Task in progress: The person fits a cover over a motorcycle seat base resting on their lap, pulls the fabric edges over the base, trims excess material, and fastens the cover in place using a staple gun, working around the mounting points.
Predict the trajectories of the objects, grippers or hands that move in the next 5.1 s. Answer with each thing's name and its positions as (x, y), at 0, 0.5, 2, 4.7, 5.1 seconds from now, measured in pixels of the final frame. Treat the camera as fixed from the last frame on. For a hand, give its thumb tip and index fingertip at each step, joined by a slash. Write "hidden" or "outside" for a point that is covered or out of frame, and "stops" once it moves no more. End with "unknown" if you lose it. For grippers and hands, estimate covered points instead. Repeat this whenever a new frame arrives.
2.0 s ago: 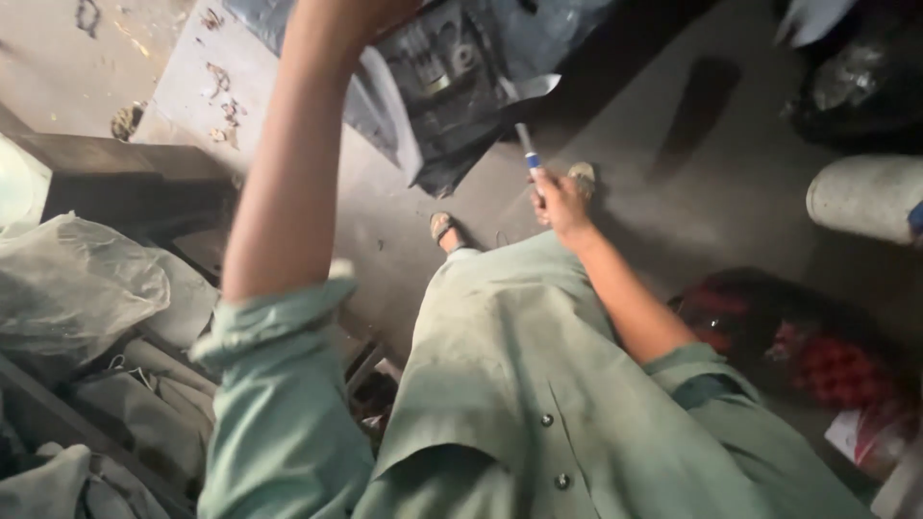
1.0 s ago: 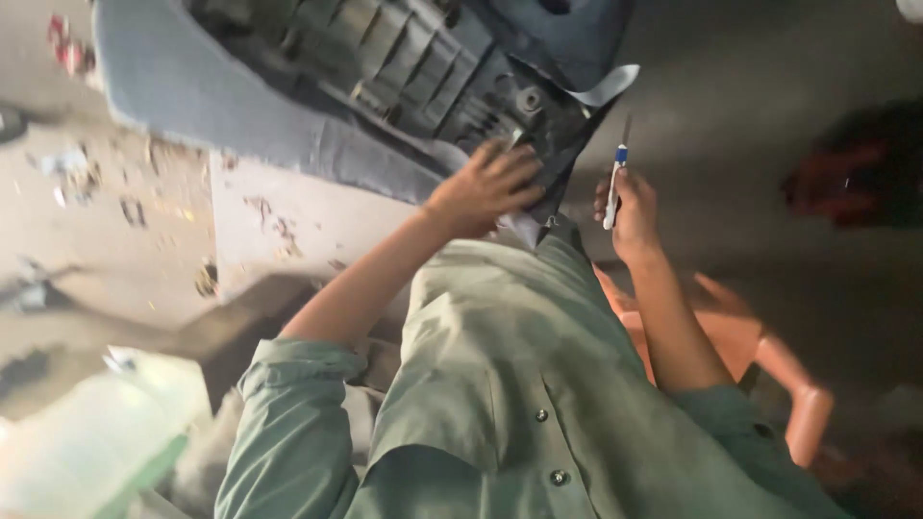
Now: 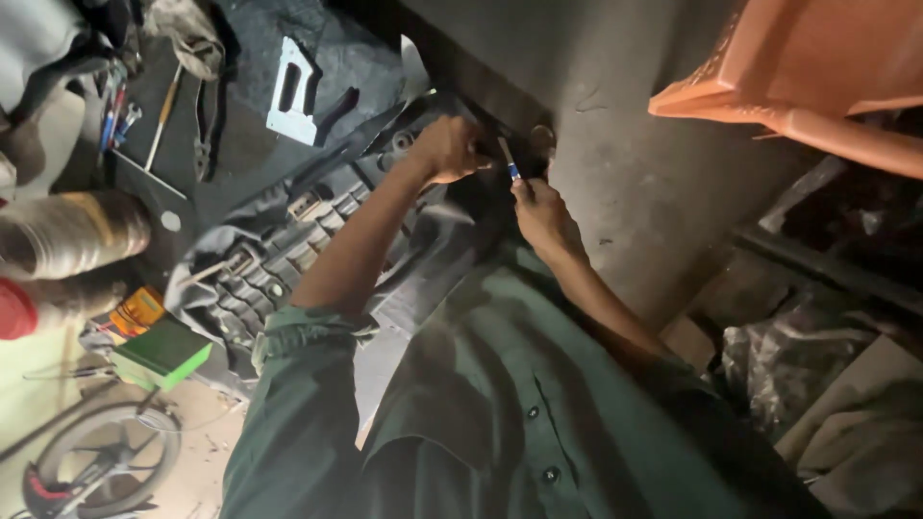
motorcycle seat with dark cover: (325, 238) (324, 251) (335, 261) (328, 248) (328, 248)
blue and white utility knife: (513, 172) (507, 175) (510, 181) (432, 214) (428, 224)
strip of excess cover fabric: hidden hidden (473, 156) (442, 123) (441, 166)
left hand: (478, 162)/(485, 135) (472, 162)/(466, 147) (488, 165)/(484, 153) (434, 75)/(429, 76) (445, 116)/(441, 103)
right hand: (516, 182)/(519, 200) (509, 183)/(511, 194) (511, 190)/(514, 185) (439, 223)/(436, 238) (428, 230)/(433, 248)

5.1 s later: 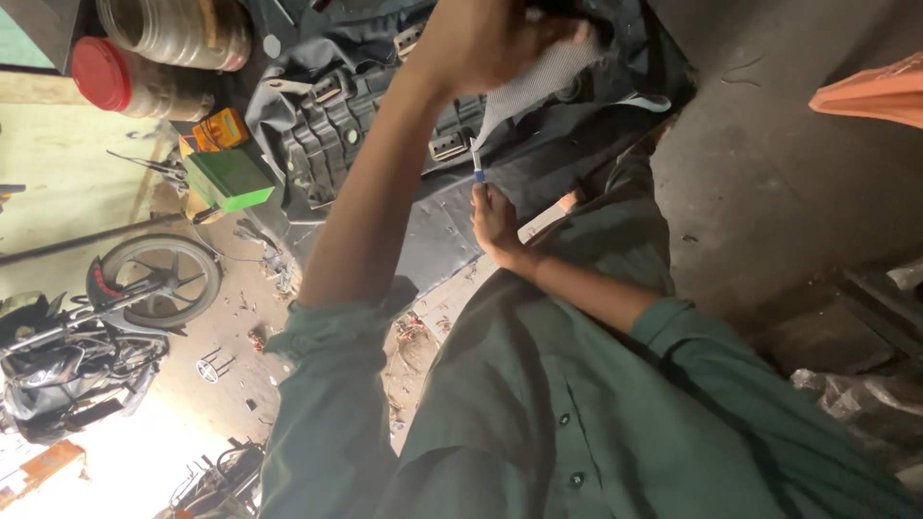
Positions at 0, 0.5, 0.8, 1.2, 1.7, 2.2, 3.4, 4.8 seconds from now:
motorcycle seat with dark cover: (454, 115) (454, 115) (454, 115) (454, 115) (454, 115) (454, 115) (446, 163) outside
blue and white utility knife: (479, 174) (461, 181) (455, 185) (462, 199) (471, 219) (482, 242) (708, 27) outside
strip of excess cover fabric: (537, 79) (526, 99) (543, 94) (545, 116) (627, 209) hidden hidden hidden
left hand: (565, 23)/(565, 11) (533, 110)/(521, 82) (544, 109)/(530, 81) (548, 119)/(538, 92) (613, 232)/(621, 208) unknown
right hand: (477, 180)/(473, 201) (462, 186)/(466, 201) (456, 190)/(460, 203) (454, 195)/(456, 203) (450, 195)/(448, 192) (498, 210)/(497, 228) outside outside

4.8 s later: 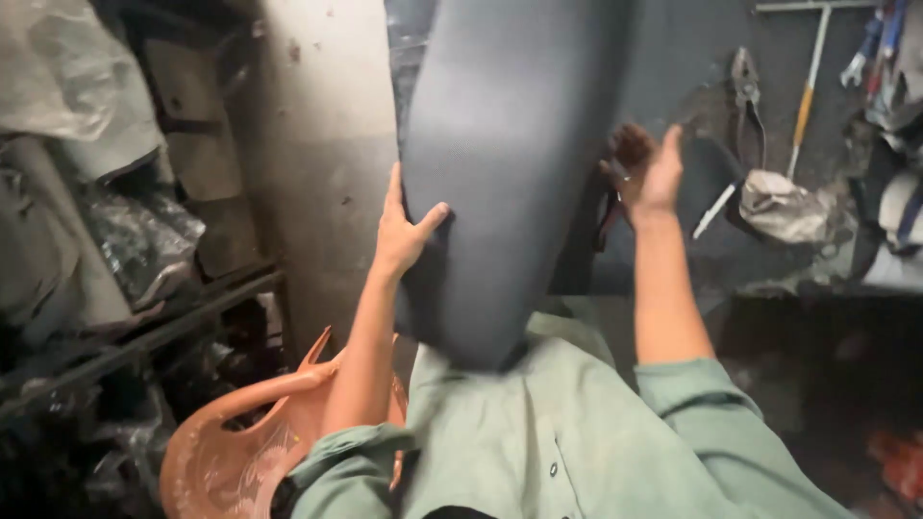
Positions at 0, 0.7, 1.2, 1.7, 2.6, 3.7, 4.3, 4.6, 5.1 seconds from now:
motorcycle seat with dark cover: (512, 144) (549, 163) (589, 124) (575, 111) (625, 89) (518, 65) (498, 74) (498, 66) (512, 57)
metal staple gun: (688, 157) (688, 157) (688, 157) (688, 157) (688, 157) (688, 157) (695, 31) (726, 39) (576, 116)
left hand: (447, 208)/(405, 159) (474, 204)/(444, 195) (491, 222)/(464, 212) (417, 202)/(409, 179) (585, 117)/(516, 112) (554, 107)/(528, 97) (544, 135)/(537, 121) (549, 132)/(540, 115) (561, 125)/(555, 109)
right hand: (670, 127)/(622, 120) (591, 218)/(582, 209) (664, 172)/(624, 156) (603, 228)/(571, 235) (532, 103)/(526, 97) (571, 64)/(552, 47) (641, 77)/(709, 26) (711, 57)/(726, 55) (595, 131)/(600, 127)

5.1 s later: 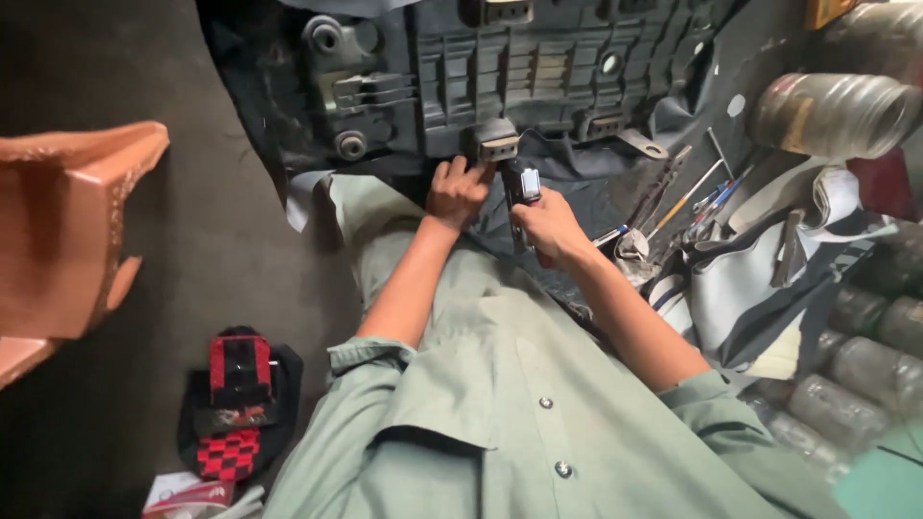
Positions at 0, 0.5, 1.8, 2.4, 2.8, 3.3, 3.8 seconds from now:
motorcycle seat with dark cover: (490, 72) (496, 63) (510, 96) (486, 129) (391, 135) (337, 130) (354, 104)
metal staple gun: (525, 199) (528, 181) (507, 217) (507, 217) (507, 217) hidden hidden
left hand: (484, 175)/(491, 158) (489, 177)/(482, 178) (330, 184)/(301, 164) (318, 206)/(323, 205) (303, 218)/(305, 215) (290, 208)/(287, 191) (306, 220)/(345, 131)
right hand: (515, 213)/(519, 213) (508, 187)/(511, 202) (547, 189)/(538, 173) (442, 222)/(473, 208) (326, 257)/(332, 273) (320, 241)/(326, 244) (304, 229)/(316, 246)

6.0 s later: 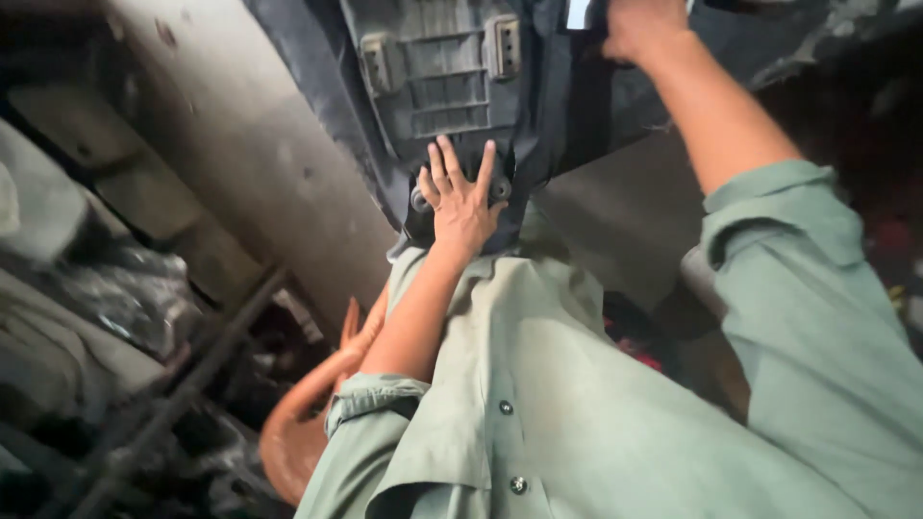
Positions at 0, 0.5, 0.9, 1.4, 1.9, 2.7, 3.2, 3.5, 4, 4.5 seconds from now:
motorcycle seat with dark cover: (440, 72) (442, 52) (471, 61) (445, 66) (459, 49) (469, 67) (470, 57) (462, 49) (472, 68) (453, 61)
metal staple gun: (586, 14) (518, 172) (494, 182) (518, 213) (514, 193) (535, 199) (506, 212) (538, 200) (603, 59) hidden
left hand: (504, 206)/(491, 144) (475, 195)/(484, 143) (474, 192)/(483, 149) (470, 192)/(475, 137) (481, 184)/(484, 139) (480, 180)/(491, 129) (483, 170)/(492, 124) (484, 174)/(492, 114) (491, 202)/(499, 123) (496, 197)/(496, 117)
right hand: (605, 54)/(622, 18) (556, 196)/(564, 180) (537, 196)/(547, 177) (554, 230)/(555, 214) (545, 210)/(548, 202) (558, 221)/(549, 194) (523, 229)/(534, 205) (561, 230)/(563, 213) (524, 195)/(549, 192) (527, 213)/(537, 219)

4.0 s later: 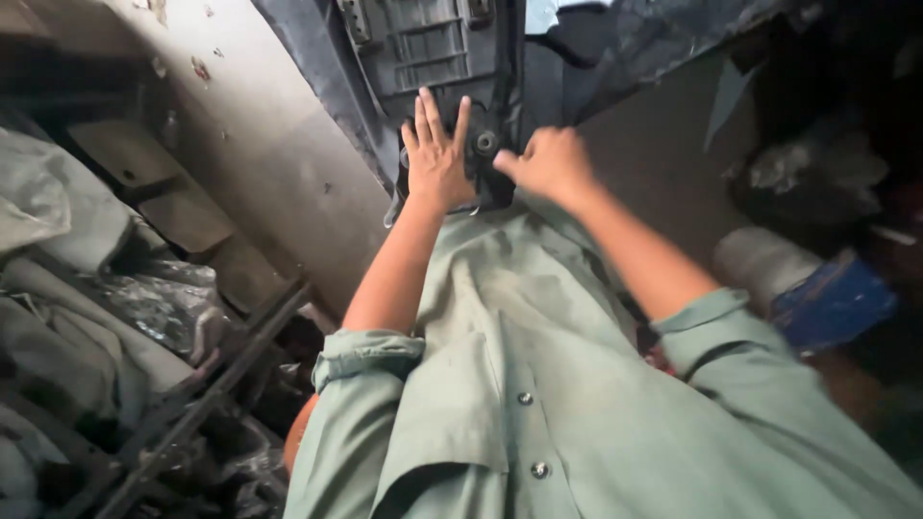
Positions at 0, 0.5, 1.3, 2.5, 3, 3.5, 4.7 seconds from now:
motorcycle seat with dark cover: (430, 50) (415, 49) (409, 26) (422, 54) (426, 47) (404, 11) outside
left hand: (474, 178)/(463, 96) (478, 173)/(458, 91) (460, 163)/(463, 90) (473, 178)/(473, 108) (479, 175)/(481, 105) (479, 181)/(479, 113) (493, 192)/(483, 183)
right hand: (501, 165)/(529, 161) (513, 186)/(525, 192) (466, 205)/(473, 208) (504, 198)/(508, 199) (506, 204)/(513, 217) (454, 192)/(468, 185) (489, 202)/(489, 214)

